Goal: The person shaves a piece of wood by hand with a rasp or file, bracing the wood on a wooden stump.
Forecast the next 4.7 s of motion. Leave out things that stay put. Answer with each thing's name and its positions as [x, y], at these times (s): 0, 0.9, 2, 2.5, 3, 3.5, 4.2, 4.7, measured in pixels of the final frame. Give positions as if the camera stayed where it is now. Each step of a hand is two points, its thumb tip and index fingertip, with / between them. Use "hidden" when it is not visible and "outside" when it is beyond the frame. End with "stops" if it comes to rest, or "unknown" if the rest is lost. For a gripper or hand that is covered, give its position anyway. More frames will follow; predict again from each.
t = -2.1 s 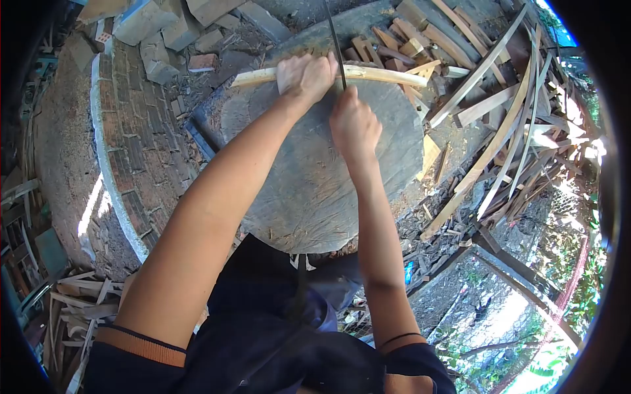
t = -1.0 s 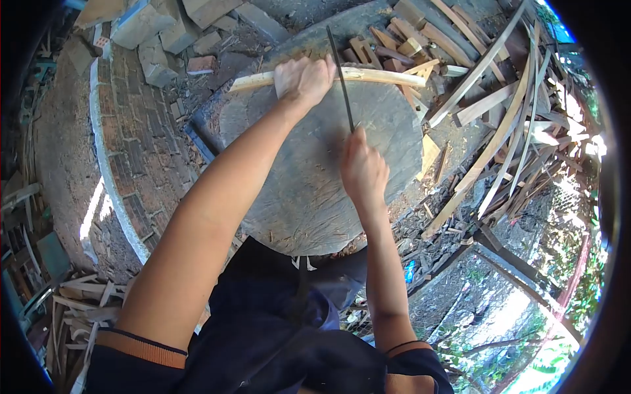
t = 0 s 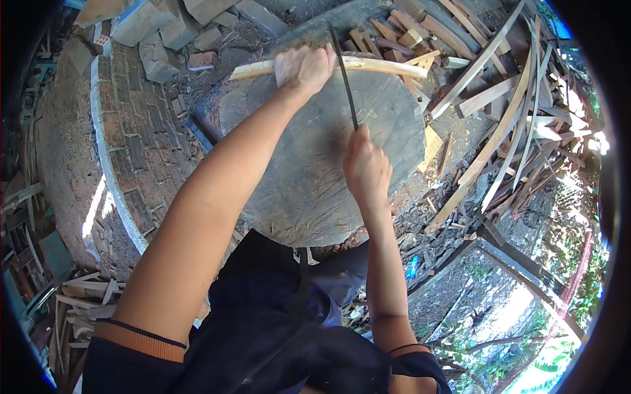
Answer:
long dark metal rasp: [345, 79] [344, 73] [338, 47] [340, 57] [343, 69] [343, 72] [341, 62] [340, 55]
right hand: [355, 143]/[358, 143] [350, 130]/[356, 136] [349, 101]/[353, 100] [351, 114]/[355, 113] [352, 125]/[357, 127] [353, 138]/[358, 137] [349, 119]/[354, 120] [347, 111]/[353, 110]

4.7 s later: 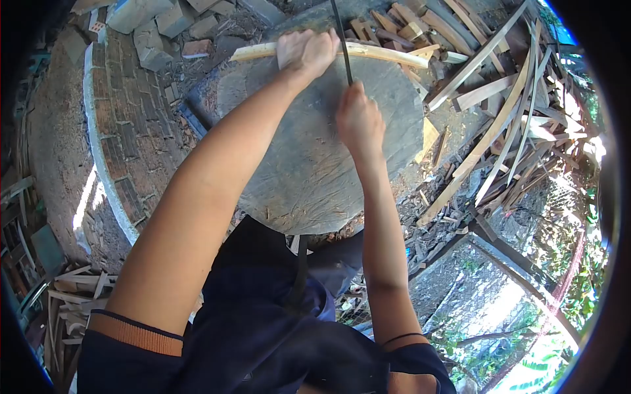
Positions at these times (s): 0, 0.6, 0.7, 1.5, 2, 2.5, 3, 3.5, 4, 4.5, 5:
long dark metal rasp: [343, 41] [343, 41] [347, 60] [341, 33] [343, 40] [346, 53] [348, 61] [344, 33] [352, 71] [350, 58] [346, 38]
right hand: [348, 97]/[353, 96] [349, 94]/[353, 95] [352, 120]/[356, 122] [348, 87]/[353, 89] [349, 93]/[355, 96] [352, 114]/[357, 113] [350, 121]/[354, 123] [347, 85]/[353, 87] [356, 125]/[361, 130] [354, 123]/[358, 125] [351, 87]/[357, 90]

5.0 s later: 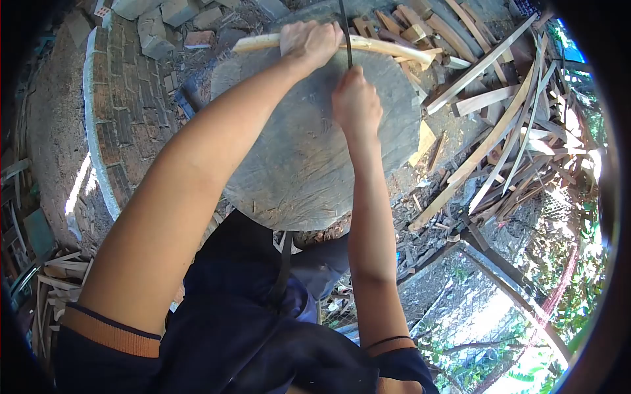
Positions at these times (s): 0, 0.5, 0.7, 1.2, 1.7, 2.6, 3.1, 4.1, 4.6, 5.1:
long dark metal rasp: [346, 33] [346, 27] [350, 59] [345, 32] [343, 15] [344, 17] [348, 34] [347, 33] [346, 19] [345, 18]
right hand: [347, 83]/[353, 86] [346, 72]/[354, 77] [348, 121]/[355, 124] [346, 82]/[352, 86] [344, 61]/[352, 65] [346, 65]/[352, 69] [350, 87]/[357, 88] [348, 88]/[354, 92] [346, 68]/[353, 73] [349, 67]/[353, 68]

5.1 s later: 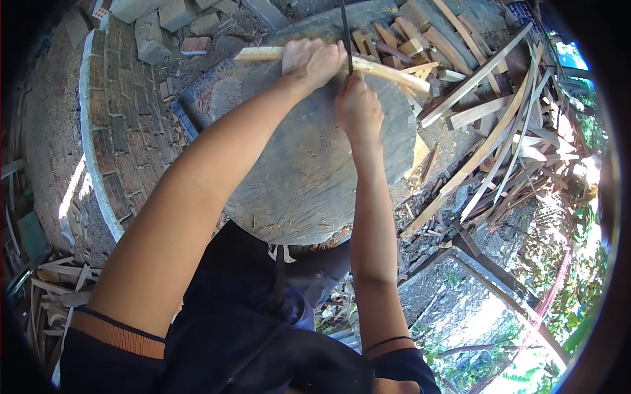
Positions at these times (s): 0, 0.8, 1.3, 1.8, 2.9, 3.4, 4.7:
long dark metal rasp: [347, 35] [349, 42] [348, 89] [361, 80] [349, 72] [354, 70] [352, 41]
pale curved wooden stick: [334, 59] [333, 57] [344, 63] [334, 84] [335, 66] [337, 63] [339, 60]
left hand: [344, 45]/[324, 63] [343, 40]/[324, 60] [345, 50]/[324, 63] [336, 69]/[334, 48] [343, 50]/[325, 67] [342, 47]/[323, 66] [346, 44]/[326, 63]
right hand: [348, 86]/[353, 87] [350, 90]/[354, 94] [344, 134]/[350, 134] [348, 146]/[351, 153] [345, 139]/[347, 146] [352, 128]/[356, 134] [353, 90]/[357, 96]

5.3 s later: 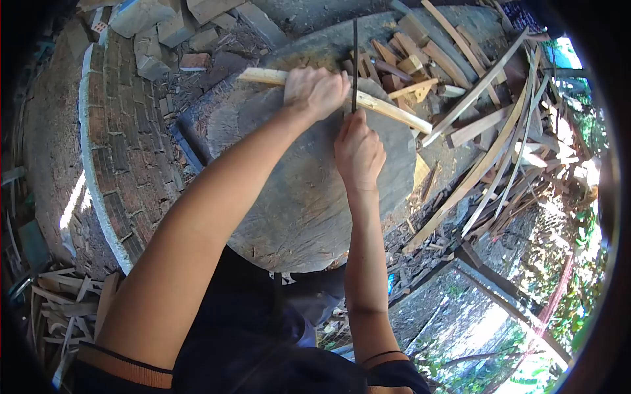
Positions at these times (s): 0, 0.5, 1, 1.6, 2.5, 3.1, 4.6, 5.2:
long dark metal rasp: [355, 67] [350, 58] [352, 79] [352, 93] [352, 60] [351, 55] [348, 94] [350, 104]
right hand: [350, 122]/[353, 128] [350, 112]/[354, 114] [352, 136]/[357, 141] [351, 157]/[355, 162] [349, 111]/[354, 117] [355, 100]/[359, 109] [349, 156]/[353, 163] [350, 165]/[353, 173]

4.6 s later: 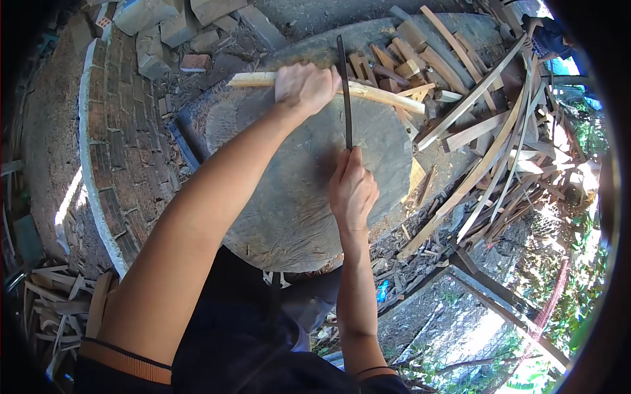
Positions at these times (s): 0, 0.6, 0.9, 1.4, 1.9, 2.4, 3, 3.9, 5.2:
long dark metal rasp: [346, 94] [347, 104] [348, 99] [348, 102] [348, 95] [347, 75] stops
right hand: [346, 155]/[349, 162] [346, 164]/[350, 172] [348, 164]/[350, 168] [346, 162]/[348, 167] [345, 159]/[350, 164] [347, 132]/[349, 140] [348, 131]/[352, 135] [348, 138]/[352, 139] [345, 136]/[349, 135]

